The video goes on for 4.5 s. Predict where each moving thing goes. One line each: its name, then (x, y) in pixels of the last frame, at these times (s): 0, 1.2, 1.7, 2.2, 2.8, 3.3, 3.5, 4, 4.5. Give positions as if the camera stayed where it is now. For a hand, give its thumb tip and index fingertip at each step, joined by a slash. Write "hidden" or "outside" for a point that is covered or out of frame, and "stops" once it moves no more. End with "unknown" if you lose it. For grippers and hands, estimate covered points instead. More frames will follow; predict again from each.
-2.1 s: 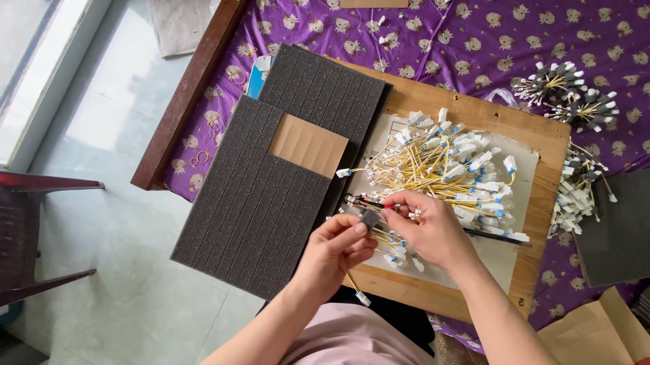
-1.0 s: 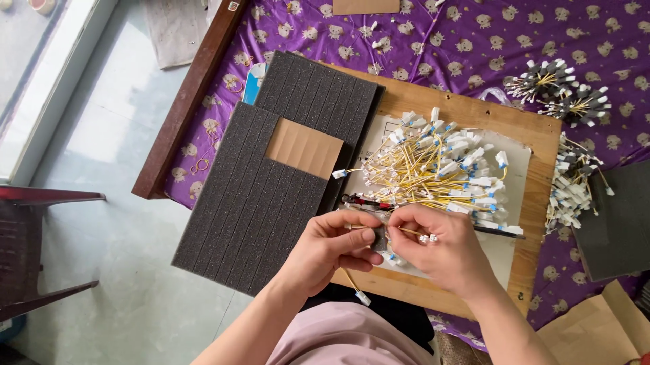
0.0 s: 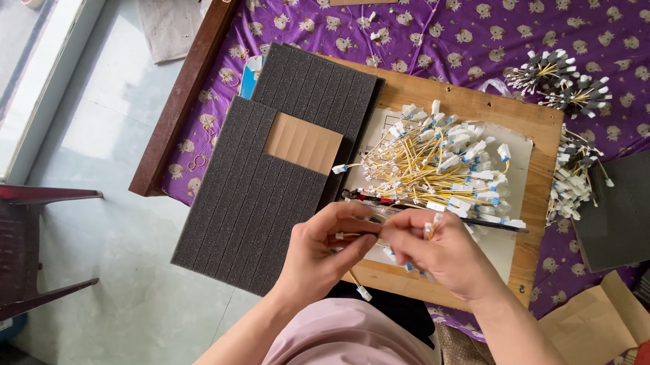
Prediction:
small grey foam strip: hidden hidden (273, 174) (357, 218) (369, 213) (380, 203) (378, 209) (375, 226) (366, 231)
yellow wire with white connectors: hidden (373, 206) (372, 204) (374, 203) (376, 206) (392, 220) (393, 224) (396, 230) (382, 232)
left hand: (372, 240)/(370, 217) (308, 179)/(307, 172) (266, 190)/(257, 180) (347, 229)/(341, 220) (368, 214)/(361, 216) (354, 204)/(381, 221) (336, 191)/(381, 205) (356, 206)/(372, 197) (373, 237)/(376, 231)
right hand: (382, 233)/(378, 239) (376, 213)/(378, 203) (378, 212)/(377, 203) (378, 215)/(377, 207) (383, 218)/(377, 206) (388, 225)/(388, 230) (397, 229)/(393, 229) (394, 235)/(393, 239) (398, 217)/(385, 226)

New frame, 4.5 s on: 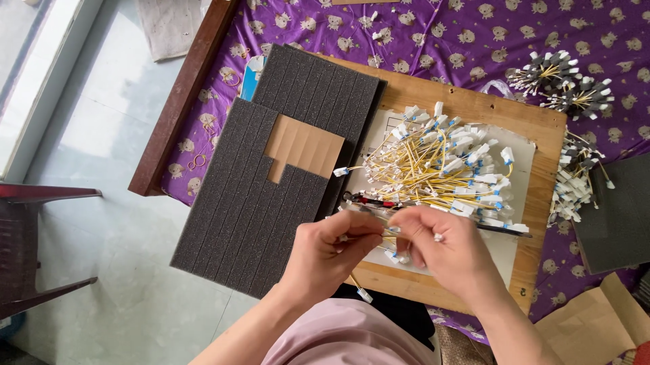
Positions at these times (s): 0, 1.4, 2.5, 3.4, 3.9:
small grey foam strip: hidden (285, 180) (371, 210) (371, 208) (374, 201)
yellow wire with white connectors: hidden (375, 202) (381, 205) (385, 205) (387, 222)
left hand: (377, 240)/(380, 234) (285, 190)/(274, 185) (376, 205)/(372, 214) (373, 211)/(373, 218) (330, 192)/(381, 210)
right hand: (401, 220)/(389, 228) (382, 209)/(375, 199) (392, 220)/(378, 203) (389, 215)/(379, 205) (390, 220)/(384, 221)

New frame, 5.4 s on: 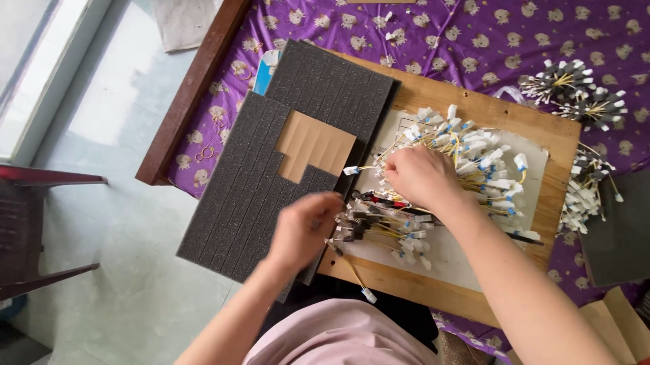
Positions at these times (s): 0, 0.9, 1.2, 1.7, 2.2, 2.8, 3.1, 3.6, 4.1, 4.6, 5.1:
small grey foam strip: hidden (289, 193) (316, 196) (379, 215) (380, 211) (381, 210) (385, 208) (387, 236) (389, 224) (385, 243) hidden
yellow wire with white connectors: hidden (396, 205) (381, 201) (382, 198) (387, 202) (389, 203) (398, 211) (401, 227) (410, 232) (398, 245) hidden
left hand: (334, 212)/(344, 206) (291, 200)/(282, 195) (312, 200)/(302, 174) (371, 222)/(366, 221) (375, 218)/(369, 218) (379, 214)/(372, 218) (377, 206)/(377, 226) (386, 238)/(393, 218) (371, 219)/(379, 184) (394, 255)/(399, 217) (331, 214)/(337, 207)
right hand: (392, 171)/(392, 184) (410, 207)/(396, 200) (387, 204)/(380, 197) (397, 201)/(380, 194) (400, 210)/(385, 201) (403, 213)/(388, 204) (403, 204)/(398, 207) (405, 231)/(400, 233) (405, 237)/(407, 243) (402, 250)/(404, 260) (421, 183)/(421, 179)

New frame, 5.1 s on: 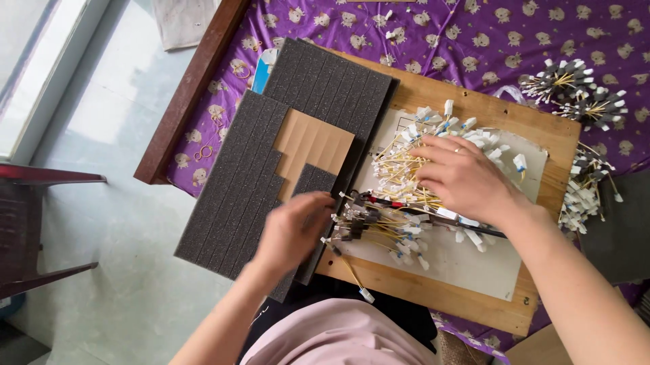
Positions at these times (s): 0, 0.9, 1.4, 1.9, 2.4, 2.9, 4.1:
small grey foam strip: hidden (264, 195) (321, 186) (328, 194) (372, 219) (380, 209) (385, 209)
yellow wire with white connectors: hidden (535, 122) (400, 198) (385, 203) (397, 210) stops
left hand: (328, 213)/(334, 205) (273, 204)/(259, 187) (324, 202)/(308, 188) (334, 208)/(317, 200) (367, 223)/(360, 208) (376, 217)/(372, 216) (385, 218)/(374, 224)
right hand: (418, 181)/(419, 178) (535, 106)/(522, 92) (405, 195)/(395, 195) (394, 212)/(389, 213) (391, 218)/(384, 190) (399, 220)/(382, 197) (400, 214)/(390, 204)

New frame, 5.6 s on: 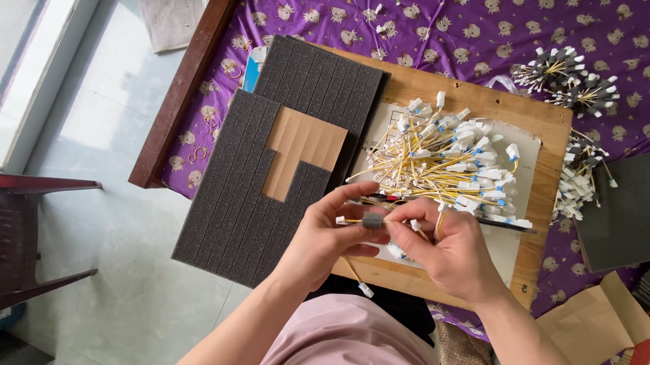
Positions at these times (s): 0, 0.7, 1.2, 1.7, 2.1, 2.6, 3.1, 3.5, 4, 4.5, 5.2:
small grey foam strip: (373, 220) (361, 211) (342, 228) hidden hidden hidden hidden hidden hidden hidden hidden
small grey foam strip: hidden hidden hidden hidden hidden hidden (259, 119) (313, 195) (369, 210) (372, 214) (371, 204)
yellow wire with white connectors: hidden hidden hidden (407, 245) (366, 196) (374, 198) (373, 200) (376, 198) (374, 198) (375, 199) (383, 203)
yellow wire with white connectors: (439, 223) (412, 222) (454, 239) (407, 228) (414, 195) (413, 195) (413, 196) (418, 198) (417, 196) (418, 198) (419, 201)
left hand: (383, 230)/(376, 183) (370, 225)/(371, 197) (345, 223)/(344, 221) (415, 256)/(412, 240) (355, 186)/(353, 190) (256, 131)/(279, 116) (273, 133)/(264, 95) (322, 202)/(318, 199) (369, 215)/(364, 217) (373, 217)/(368, 219) (375, 201)/(370, 212)
right hand: (389, 228)/(384, 227) (386, 220)/(381, 236) (453, 189)/(399, 197) (421, 206)/(383, 179) (378, 199)/(379, 197) (385, 208)/(388, 197) (386, 207)/(389, 198) (385, 209)/(382, 202) (386, 208)/(379, 201) (383, 208)/(379, 202) (388, 213)/(384, 204)

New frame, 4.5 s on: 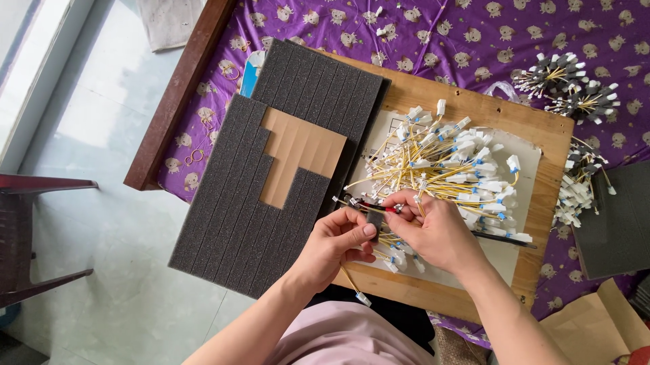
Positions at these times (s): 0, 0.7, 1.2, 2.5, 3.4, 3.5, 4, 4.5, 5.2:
small grey foam strip: (374, 223) (373, 214) (376, 226) (351, 232) hidden hidden hidden hidden hidden
yellow wire with white connectors: (377, 209) (385, 213) (392, 239) (385, 237) hidden hidden hidden hidden hidden
small grey foam strip: hidden hidden hidden hidden hidden hidden (259, 149) (335, 214) (373, 217)
yellow wire with white connectors: (420, 208) (421, 212) (444, 237) (453, 229) (370, 204) (375, 207) (377, 210) (381, 210) (383, 210)
left hand: (375, 226)/(369, 229) (377, 211)/(372, 220) (338, 198)/(391, 219) (356, 239)/(364, 226) (353, 200)/(352, 198) (329, 184)/(334, 187) (256, 156)/(259, 137) (328, 220)/(323, 200) (370, 225)/(364, 227)
right hand: (386, 218)/(381, 211) (390, 223)/(386, 214) (398, 247)/(399, 251) (427, 211)/(402, 208) (376, 211)/(373, 206) (381, 216)/(381, 207) (384, 214)/(382, 207) (389, 221)/(381, 212) (388, 219)/(380, 211)

